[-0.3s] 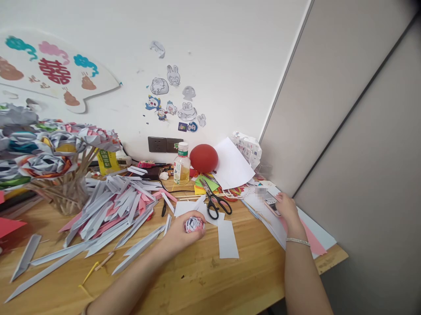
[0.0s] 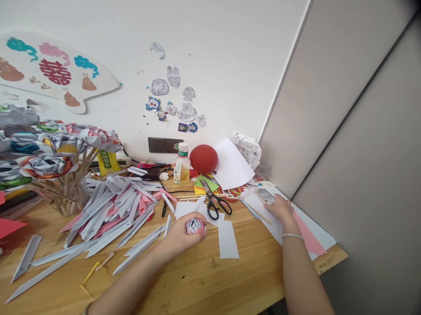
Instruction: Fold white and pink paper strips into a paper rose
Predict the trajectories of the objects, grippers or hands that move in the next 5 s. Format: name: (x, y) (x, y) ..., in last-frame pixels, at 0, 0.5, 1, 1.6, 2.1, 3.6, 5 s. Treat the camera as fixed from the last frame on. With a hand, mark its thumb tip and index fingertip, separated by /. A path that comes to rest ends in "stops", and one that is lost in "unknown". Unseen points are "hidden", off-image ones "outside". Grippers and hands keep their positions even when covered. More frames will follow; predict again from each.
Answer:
white and pink paper rose: (195, 227) (196, 228) (196, 227) (191, 219) (187, 219) (194, 228) (191, 225)
left hand: (205, 232)/(207, 226) (205, 234)/(208, 228) (204, 233)/(208, 227) (200, 220)/(200, 216) (199, 220)/(199, 213) (205, 227)/(205, 226) (195, 234)/(197, 215)
right hand: (266, 204)/(274, 196) (266, 204)/(275, 195) (266, 202)/(273, 193) (223, 194)/(222, 187) (198, 213)/(191, 205) (205, 224)/(190, 208) (244, 184)/(240, 186)

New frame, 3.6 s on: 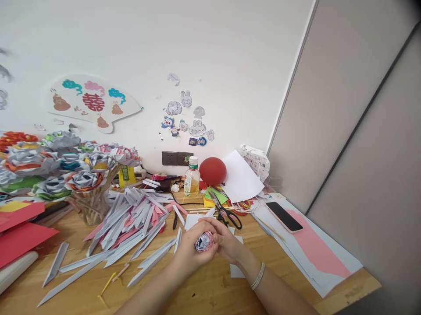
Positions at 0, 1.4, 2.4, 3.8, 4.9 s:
white and pink paper rose: (205, 242) (201, 239) (194, 227) (198, 230) (201, 235)
thin wooden stick: (270, 228) hidden hidden (215, 232) (218, 232)
left hand: (216, 241)/(215, 240) (205, 248)/(206, 228) (202, 234)/(200, 219) (206, 237)/(207, 225) (211, 246)/(211, 235)
right hand: (215, 238)/(200, 221) (254, 197)/(250, 199) (264, 220)/(260, 220) (211, 230)/(205, 230) (208, 239)/(211, 241)

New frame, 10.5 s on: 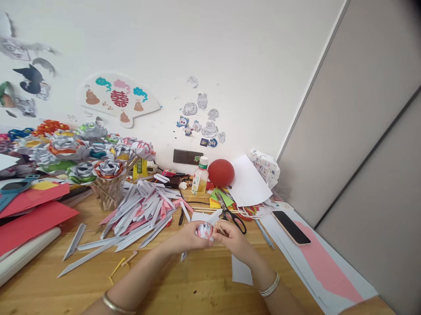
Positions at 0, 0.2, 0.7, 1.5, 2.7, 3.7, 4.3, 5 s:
white and pink paper rose: (205, 231) (205, 231) (204, 232) (204, 231) (203, 230) (208, 222) stops
left hand: (211, 244)/(213, 237) (212, 243)/(212, 237) (211, 244)/(212, 238) (210, 245)/(212, 238) (210, 242)/(210, 237) (215, 233)/(215, 221) (215, 237)/(218, 225) (214, 237)/(215, 228)
right hand: (212, 233)/(216, 240) (212, 233)/(216, 240) (212, 233)/(217, 240) (212, 233)/(216, 240) (211, 236)/(211, 239) (218, 228)/(217, 227) (217, 230)/(217, 233) (217, 231)/(217, 233)

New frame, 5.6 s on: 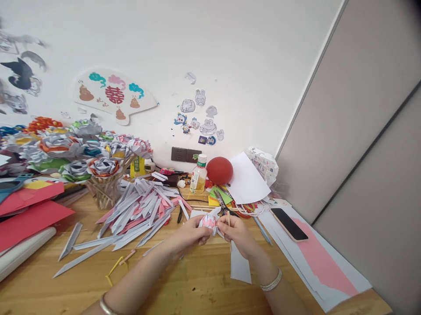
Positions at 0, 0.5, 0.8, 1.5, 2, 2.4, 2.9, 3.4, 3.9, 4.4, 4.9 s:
left hand: (213, 232)/(212, 228) (213, 232)/(211, 228) (212, 232)/(211, 228) (213, 232)/(211, 228) (212, 232)/(210, 228) (212, 233)/(211, 229) (212, 233)/(210, 229) (212, 229)/(211, 220) (212, 225)/(212, 211) (219, 228)/(215, 222) (217, 228)/(213, 222)

